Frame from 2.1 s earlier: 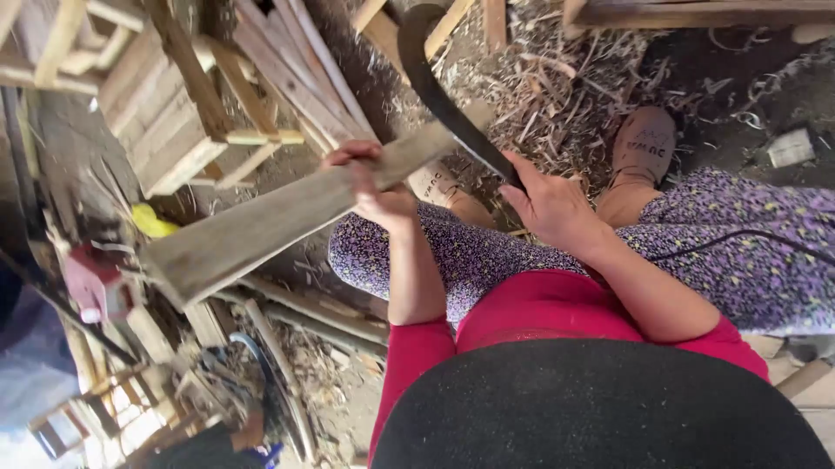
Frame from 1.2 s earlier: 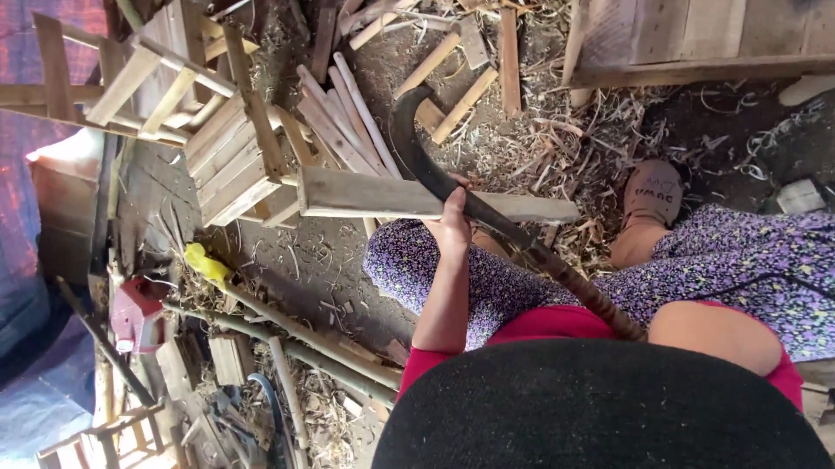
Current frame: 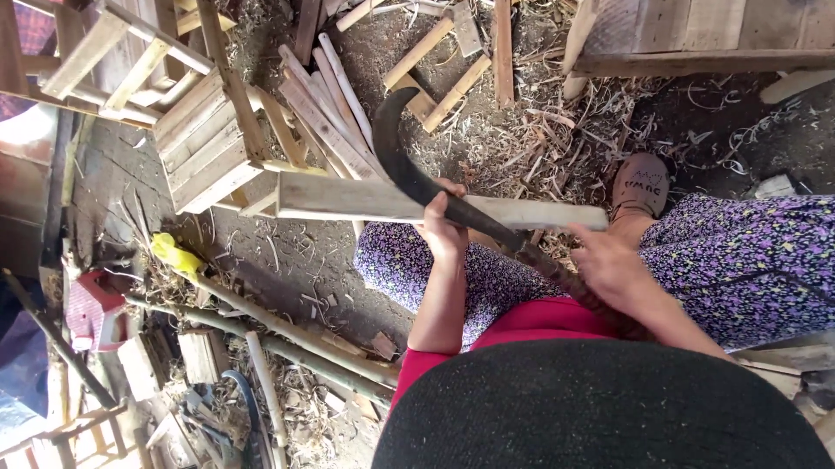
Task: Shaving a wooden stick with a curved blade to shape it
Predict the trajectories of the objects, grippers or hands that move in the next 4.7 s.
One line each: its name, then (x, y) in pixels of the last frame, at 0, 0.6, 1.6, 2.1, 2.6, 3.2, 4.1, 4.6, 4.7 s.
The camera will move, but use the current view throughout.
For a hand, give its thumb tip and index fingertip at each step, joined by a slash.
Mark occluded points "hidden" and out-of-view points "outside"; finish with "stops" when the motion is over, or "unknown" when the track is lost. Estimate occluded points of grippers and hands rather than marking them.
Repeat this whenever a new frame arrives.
flat wooden slat: (431, 207) (391, 179) (385, 155) (345, 106) (423, 111) (422, 132) (418, 134) (423, 134) (426, 142)
curved billhook with wooden handle: (509, 240) (477, 204) (511, 182) (512, 181) (489, 173) (494, 192) (488, 199) (508, 180) (494, 190)
left hand: (442, 192)/(440, 184) (420, 172)/(408, 153) (391, 177)/(390, 176) (368, 99)/(356, 85) (333, 133)/(355, 100) (323, 163)/(332, 147) (309, 162)/(319, 158) (387, 136)/(365, 130) (397, 140)/(392, 138)
right hand: (574, 256)/(565, 222) (509, 253)/(511, 194) (513, 193)/(501, 193) (506, 198)/(499, 189) (474, 151)/(462, 156) (468, 166)/(463, 174) (463, 181)/(465, 179) (496, 166)/(500, 167) (479, 178)/(480, 176)

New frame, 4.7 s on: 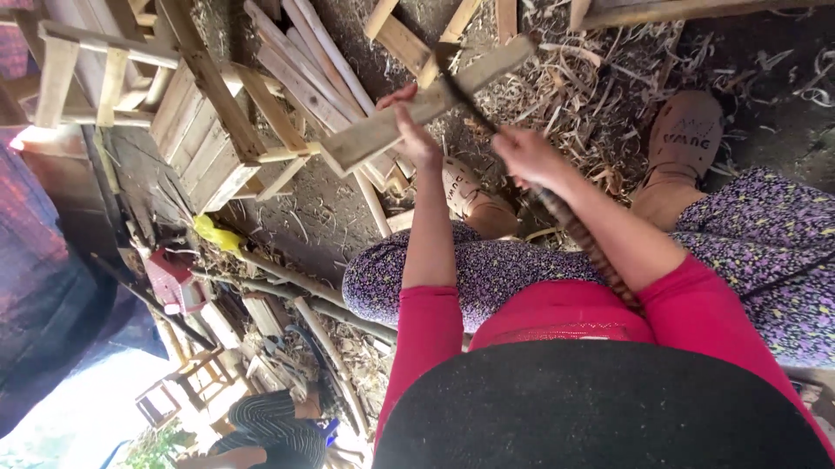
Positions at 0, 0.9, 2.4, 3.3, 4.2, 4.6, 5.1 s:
flat wooden slat: (433, 102) (332, 161) (323, 175) (299, 190) (400, 123) (413, 111) (415, 109)
curved billhook with wooden handle: (515, 154) (491, 180) (479, 181) (522, 157) (488, 193) (450, 216) (454, 207)
left hand: (398, 100)/(392, 98) (198, 252)/(217, 219) (215, 246)/(243, 219) (209, 241)/(237, 221) (331, 135)/(337, 116) (346, 146)/(317, 122) (335, 145)/(319, 118)
right hand: (498, 142)/(499, 135) (466, 162)/(461, 151) (465, 179)/(463, 189) (499, 160)/(496, 152) (472, 203)/(453, 191) (452, 222)/(431, 217) (457, 214)/(437, 209)

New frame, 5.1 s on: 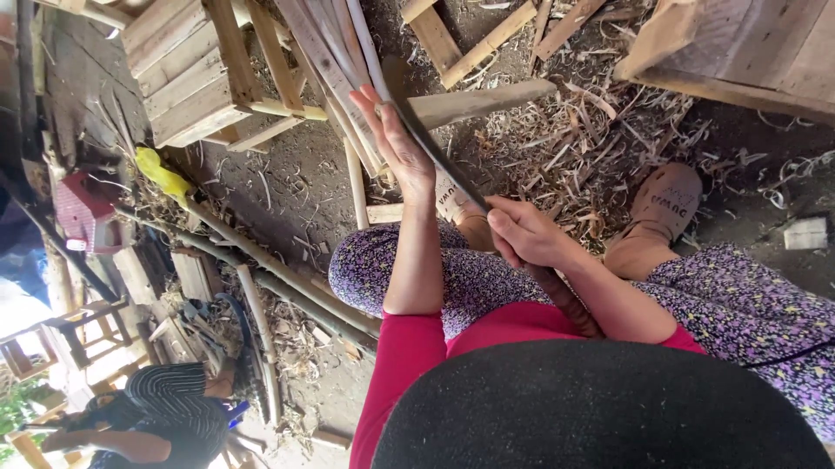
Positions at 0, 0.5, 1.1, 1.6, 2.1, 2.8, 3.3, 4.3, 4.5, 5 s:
flat wooden slat: (470, 103) (471, 98) (470, 104) (465, 105) (459, 106) (466, 112) (466, 96) (468, 89) (469, 86) (476, 82)
curved billhook with wooden handle: (485, 208) (490, 201) (477, 209) (503, 199) (531, 182) (529, 187) (475, 219) (479, 214) (492, 185) (483, 210)
left hand: (382, 114)/(366, 83) (377, 113)/(345, 87) (369, 113)/(343, 84) (361, 112)/(338, 87) (359, 114)/(337, 85) (358, 131)/(382, 106) (410, 138)/(379, 125) (386, 108)/(358, 84) (376, 115)/(357, 81) (411, 97)/(396, 106)
right hand: (489, 216)/(465, 207) (486, 200)/(462, 197) (479, 219)/(459, 210) (494, 184)/(475, 190) (516, 174)/(515, 187) (509, 180)/(501, 170) (476, 224)/(452, 216) (470, 221)/(466, 238) (485, 183)/(487, 209) (483, 220)/(467, 225)

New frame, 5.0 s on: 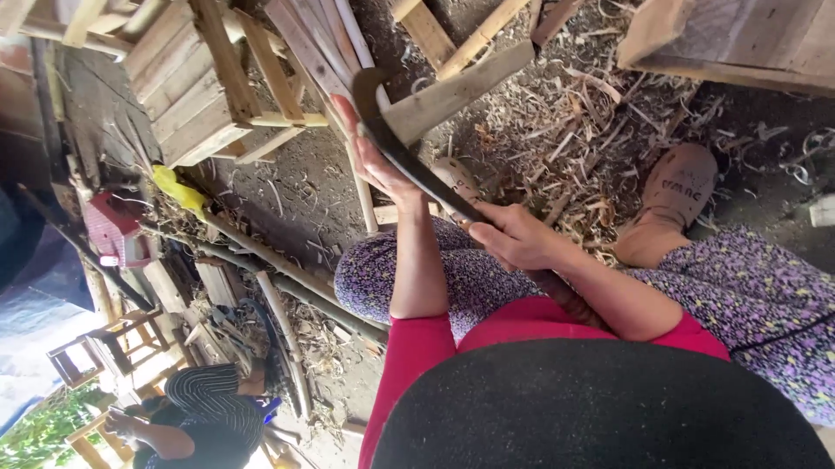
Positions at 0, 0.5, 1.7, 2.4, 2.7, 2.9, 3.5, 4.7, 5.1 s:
flat wooden slat: (454, 91) (459, 91) (454, 99) (463, 102) (461, 97) (457, 95) (446, 98) (459, 110) (385, 126)
curved billhook with wooden handle: (475, 216) (473, 212) (498, 192) (505, 193) (501, 196) (504, 183) (507, 184) (533, 177) (537, 171)
left hand: (392, 112)/(374, 124) (398, 113)/(370, 124) (359, 140)/(346, 105) (368, 139)/(352, 104) (363, 134)/(347, 96) (361, 127)/(347, 93) (352, 133)/(338, 96) (459, 110)/(427, 88) (305, 135)/(320, 100)
right hand: (475, 226)/(461, 232) (465, 218)/(464, 232) (488, 183)/(473, 195) (504, 181)/(485, 199) (494, 184)/(490, 208) (497, 174)/(495, 194) (490, 183)/(480, 190) (521, 156)/(511, 175) (528, 156)/(516, 172)

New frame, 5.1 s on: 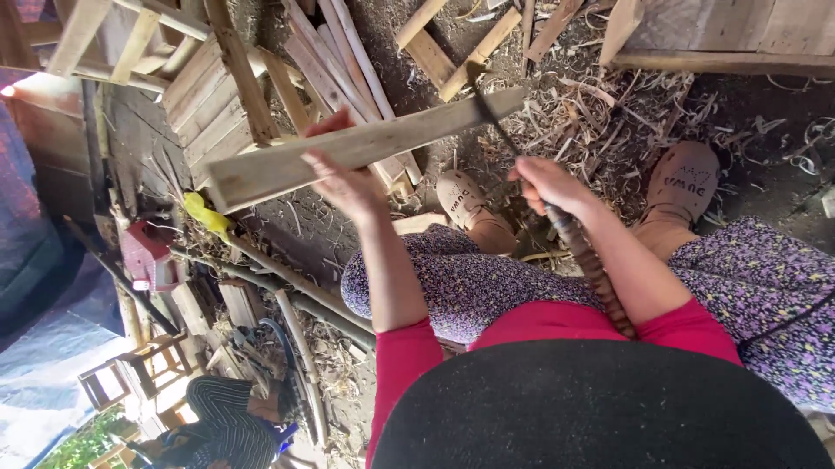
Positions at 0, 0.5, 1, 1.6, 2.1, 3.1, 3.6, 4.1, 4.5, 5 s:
flat wooden slat: (376, 141) (403, 137) (445, 178) (408, 158) (375, 177) (392, 178) (396, 177) (395, 178) (415, 153) (409, 167)
curved billhook with wooden handle: (532, 176) (528, 187) (534, 179) (546, 151) (511, 183) (513, 186) (500, 202) (497, 206) (529, 178) (530, 190)
left hand: (301, 154)/(314, 120) (430, 147)/(435, 165) (520, 128)/(495, 133) (416, 163)/(416, 118) (404, 189)/(392, 169) (408, 201)/(411, 182) (415, 194)/(413, 174) (418, 197)/(415, 175) (393, 205)/(386, 172) (380, 223)/(379, 196)
right hand: (522, 161)/(512, 178) (499, 191)/(516, 149) (536, 152)/(506, 141) (531, 129)/(523, 138) (503, 170)/(499, 181) (509, 180)/(503, 194) (496, 199)/(495, 214) (494, 200)/(493, 220) (526, 170)/(521, 190) (523, 180)/(518, 191)

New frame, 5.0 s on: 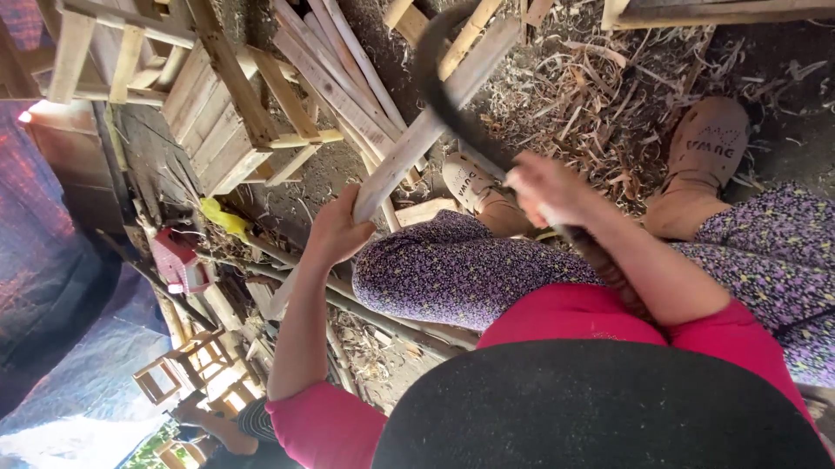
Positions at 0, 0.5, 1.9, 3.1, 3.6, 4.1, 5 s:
flat wooden slat: (395, 167) (392, 169) (378, 110) (403, 106) (406, 108) (406, 112) (396, 114)
curved billhook with wooden handle: (522, 180) (543, 157) (513, 170) (463, 202) (467, 200) (466, 201) (452, 226)
left hand: (372, 228)/(369, 200) (368, 242)/(366, 209) (323, 142)/(317, 141) (321, 146)/(310, 140) (316, 161)/(297, 147) (329, 164)/(283, 154) (317, 160)/(286, 147)
right hand: (512, 171)/(509, 182) (545, 128)/(540, 167) (498, 182)/(499, 179) (456, 219)/(440, 211) (459, 218)/(447, 209) (459, 222)/(448, 213) (456, 253)/(443, 244)

